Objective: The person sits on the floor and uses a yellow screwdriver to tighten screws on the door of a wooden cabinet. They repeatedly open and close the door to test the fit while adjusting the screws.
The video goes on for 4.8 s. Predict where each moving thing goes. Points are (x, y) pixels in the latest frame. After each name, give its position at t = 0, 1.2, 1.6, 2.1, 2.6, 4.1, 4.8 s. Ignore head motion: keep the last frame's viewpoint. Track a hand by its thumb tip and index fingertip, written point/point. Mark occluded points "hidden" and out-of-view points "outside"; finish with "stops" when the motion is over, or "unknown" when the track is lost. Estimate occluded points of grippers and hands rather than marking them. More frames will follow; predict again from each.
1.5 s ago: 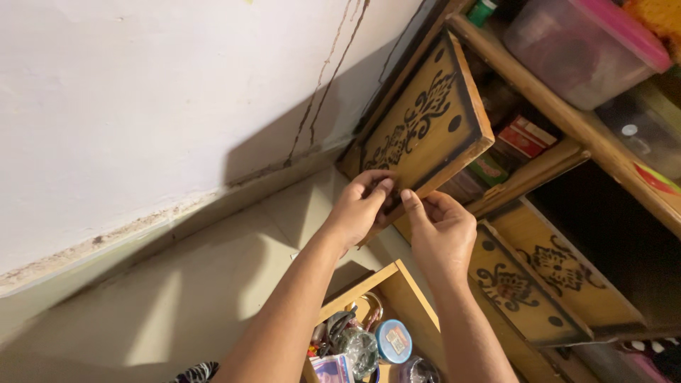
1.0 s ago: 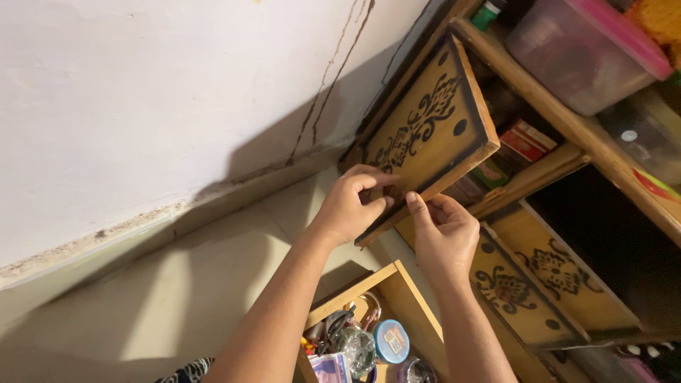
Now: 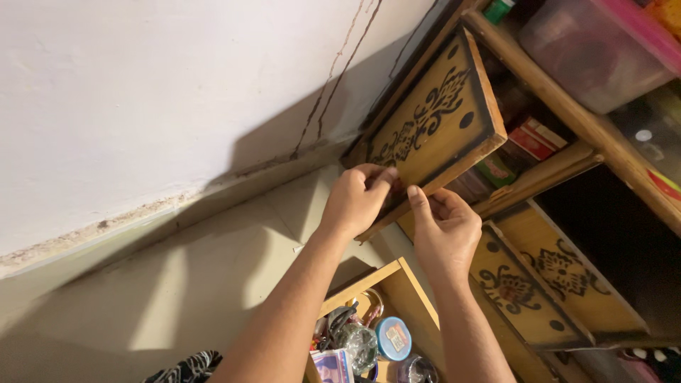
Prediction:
wooden cabinet door with black pattern: (431, 126) (430, 131) (432, 130) (433, 137) (437, 148) (414, 120) (407, 120)
left hand: (388, 179)/(386, 184) (395, 179)/(385, 182) (389, 176)/(379, 188) (388, 165)/(377, 181) (422, 189)/(388, 188) (375, 150)/(369, 145) (373, 152)/(366, 148)
right hand: (415, 189)/(419, 196) (411, 187)/(416, 192) (410, 186)/(414, 189) (398, 189)/(406, 185) outside (399, 222)/(401, 218) (403, 215)/(412, 210)

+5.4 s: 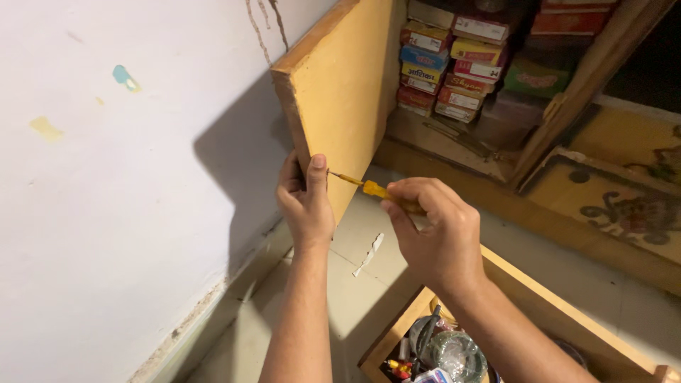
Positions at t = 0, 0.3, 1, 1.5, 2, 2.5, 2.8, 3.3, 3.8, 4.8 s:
yellow screwdriver: (378, 190) (362, 184) (356, 188) (348, 193) (350, 194) (339, 195) (346, 200) (327, 197) (339, 193) (345, 196)
right hand: (389, 200)/(396, 189) (387, 187)/(389, 177) (372, 193)/(390, 198) (366, 193)/(381, 187) (370, 172)/(374, 201) (362, 190)/(388, 191) (370, 176)/(378, 202) (354, 193)/(370, 181) (366, 168)/(365, 196) (372, 177)/(368, 195)

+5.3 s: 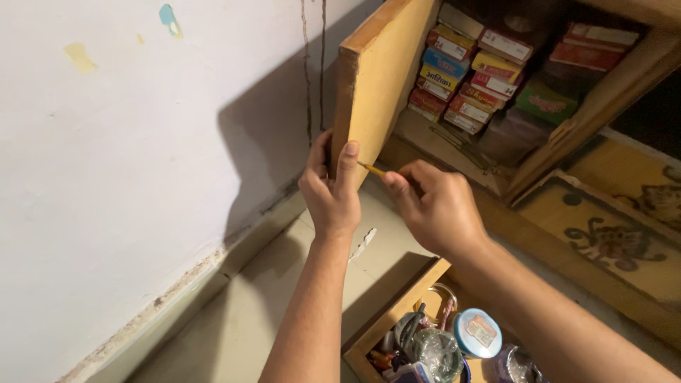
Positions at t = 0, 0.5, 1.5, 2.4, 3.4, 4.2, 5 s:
wooden cabinet door with black pattern: (381, 82) (380, 85) (383, 85) (396, 98) (407, 91) (411, 87) (415, 88)
yellow screwdriver: (383, 174) (397, 183) (394, 180) (444, 213) outside stops
small dark reddish-brown knob: hidden hidden hidden hidden (378, 172) hidden (397, 174)
left hand: (352, 144)/(344, 133) (354, 144)/(346, 131) (358, 145)/(349, 132) (361, 150)/(363, 153) (371, 159)/(381, 161) (393, 169)/(392, 163) (404, 178)/(406, 162)
right hand: (388, 181)/(402, 186) (383, 186)/(402, 186) (389, 186)/(406, 185) (449, 195)/(437, 224) (391, 206)/(407, 178) (403, 188)/(415, 184) (415, 189)/(423, 184)

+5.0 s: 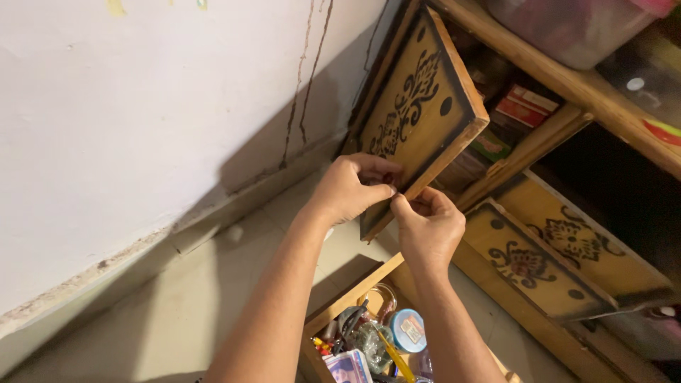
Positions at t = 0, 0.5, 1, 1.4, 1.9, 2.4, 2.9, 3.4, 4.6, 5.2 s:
left hand: (395, 184)/(397, 172) (397, 188)/(400, 171) (393, 172)/(389, 170) (396, 186)/(396, 173) (396, 182)/(399, 171) (392, 172)/(394, 167) (393, 185)/(394, 171) (393, 190)/(397, 171) (394, 178)/(389, 177) (373, 159)/(369, 184)
right hand: (400, 195)/(406, 193) (401, 198)/(408, 193) (399, 198)/(408, 193) (399, 196)/(407, 193) (396, 197)/(405, 192) (398, 199)/(405, 194) (397, 198)/(404, 195) (399, 198)/(407, 195) (394, 199)/(404, 190) (381, 195)/(394, 190)

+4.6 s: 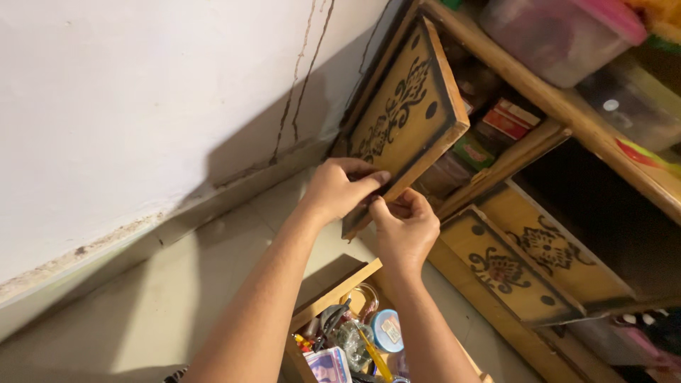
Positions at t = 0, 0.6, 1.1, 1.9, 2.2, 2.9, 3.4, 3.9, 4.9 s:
wooden cabinet door with black pattern: (401, 119) (397, 115) (401, 114) (397, 116) (400, 117) (386, 110) (389, 95) (366, 99) (366, 98)
yellow screwdriver: (377, 359) (377, 359) (377, 359) (377, 359) (377, 359) (376, 348) (374, 205) (359, 184) (351, 172)
small dark reddish-brown knob: hidden hidden (370, 177) (364, 183) (369, 181) (348, 166) (331, 154) (303, 139) (302, 135)
left hand: (382, 178)/(377, 177) (363, 158)/(357, 182) (366, 158)/(369, 175) (367, 163)/(366, 181) (369, 163)/(365, 177) (334, 135)/(336, 154) (369, 149)/(343, 138) (333, 124)/(326, 120) (329, 121)/(329, 121)
right hand: (380, 198)/(391, 190) (368, 193)/(381, 189) (375, 194)/(388, 193) (370, 194)/(385, 195) (372, 194)/(388, 192) (379, 364)/(380, 341) (375, 213)/(375, 202) (361, 190)/(358, 192) (353, 176)/(347, 177)

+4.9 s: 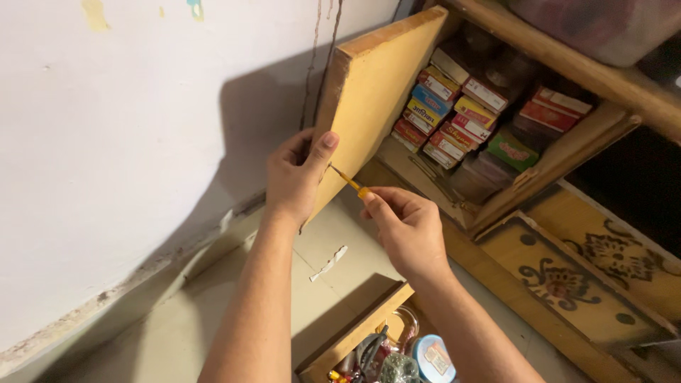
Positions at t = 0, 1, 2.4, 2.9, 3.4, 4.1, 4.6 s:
wooden cabinet door with black pattern: (372, 104) (370, 102) (367, 102) (368, 103) (368, 105) (366, 99) (387, 120)
yellow screwdriver: (364, 193) (371, 189) (365, 192) (356, 187) (356, 199) (360, 201) (384, 184)
left hand: (332, 136)/(333, 136) (331, 135)/(332, 136) (330, 134)/(331, 135) (333, 138)/(332, 138) (334, 140)/(333, 142) (317, 140)/(329, 134) (349, 150)/(341, 173)
right hand: (368, 196)/(361, 197) (364, 192)/(372, 174) (362, 196)/(376, 185) (365, 192)/(374, 206) (356, 204)/(368, 189) (363, 216)/(377, 189) (375, 187)/(368, 205)

